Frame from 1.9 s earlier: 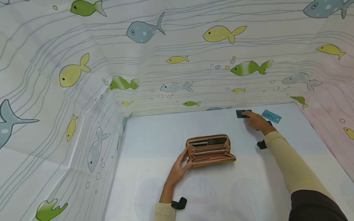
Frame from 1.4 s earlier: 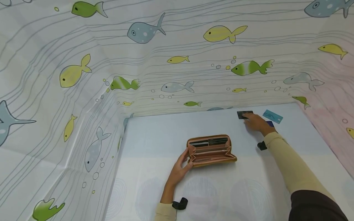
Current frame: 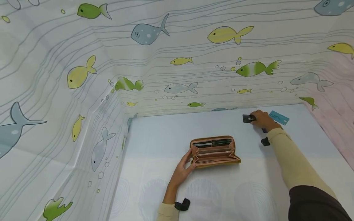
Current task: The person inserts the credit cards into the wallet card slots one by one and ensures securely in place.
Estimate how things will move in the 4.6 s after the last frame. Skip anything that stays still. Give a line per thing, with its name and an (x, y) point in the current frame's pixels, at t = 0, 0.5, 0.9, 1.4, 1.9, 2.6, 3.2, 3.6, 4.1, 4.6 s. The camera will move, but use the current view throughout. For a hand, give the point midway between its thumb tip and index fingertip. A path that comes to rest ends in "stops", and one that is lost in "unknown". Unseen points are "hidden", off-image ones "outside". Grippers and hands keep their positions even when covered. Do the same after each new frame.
black credit card: (250, 118) (250, 119) (250, 120) (251, 119) (251, 120) (240, 126) (222, 148) (220, 153) (220, 156) (223, 157)
right hand: (249, 119) (251, 120) (252, 121) (252, 119) (253, 118) (244, 127) (227, 151) (223, 156) (222, 158) (225, 159)

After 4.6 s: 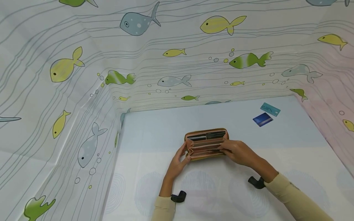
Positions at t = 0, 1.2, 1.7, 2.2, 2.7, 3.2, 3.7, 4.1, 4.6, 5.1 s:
right hand: (218, 152) (221, 154) (223, 154) (221, 154) (220, 154) (220, 154) (220, 153) (220, 153) (220, 149) (241, 133)

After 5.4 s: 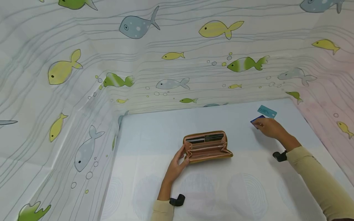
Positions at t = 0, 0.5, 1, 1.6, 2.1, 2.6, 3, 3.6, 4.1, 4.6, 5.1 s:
dark blue credit card: (259, 121) (259, 122) (260, 124) (261, 124) (263, 122) (263, 123) (261, 125) (253, 123) (248, 123) (241, 124) (230, 128)
right hand: (253, 126) (257, 120) (259, 124) (263, 125) (265, 124) (267, 122) (265, 125) (257, 124) (252, 125) (246, 126) (236, 130)

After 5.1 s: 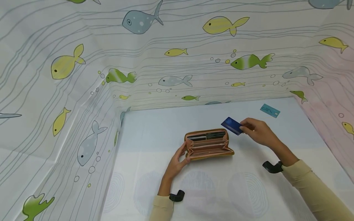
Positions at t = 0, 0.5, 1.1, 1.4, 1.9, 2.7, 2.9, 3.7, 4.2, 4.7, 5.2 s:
dark blue credit card: (233, 126) (218, 134) (205, 143) (202, 145) (201, 149) (201, 153) (200, 154) (198, 155) stops
right hand: (238, 128) (223, 136) (209, 145) (207, 148) (204, 152) (204, 154) (205, 155) (203, 158) (203, 158) (195, 158) (195, 157)

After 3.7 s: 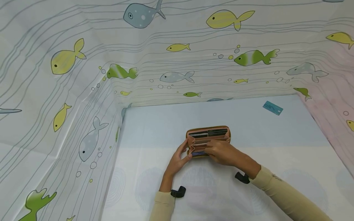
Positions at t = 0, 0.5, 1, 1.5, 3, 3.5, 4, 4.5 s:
right hand: (205, 156) (204, 155) (196, 155) (196, 154) (196, 153) (196, 153) (198, 149) (230, 126)

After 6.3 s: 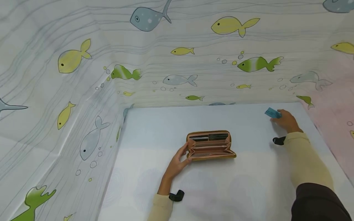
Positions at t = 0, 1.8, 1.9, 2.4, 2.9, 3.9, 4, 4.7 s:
teal credit card: (274, 114) hidden (271, 120) (265, 117) (254, 120) (215, 146) (213, 148) (208, 148)

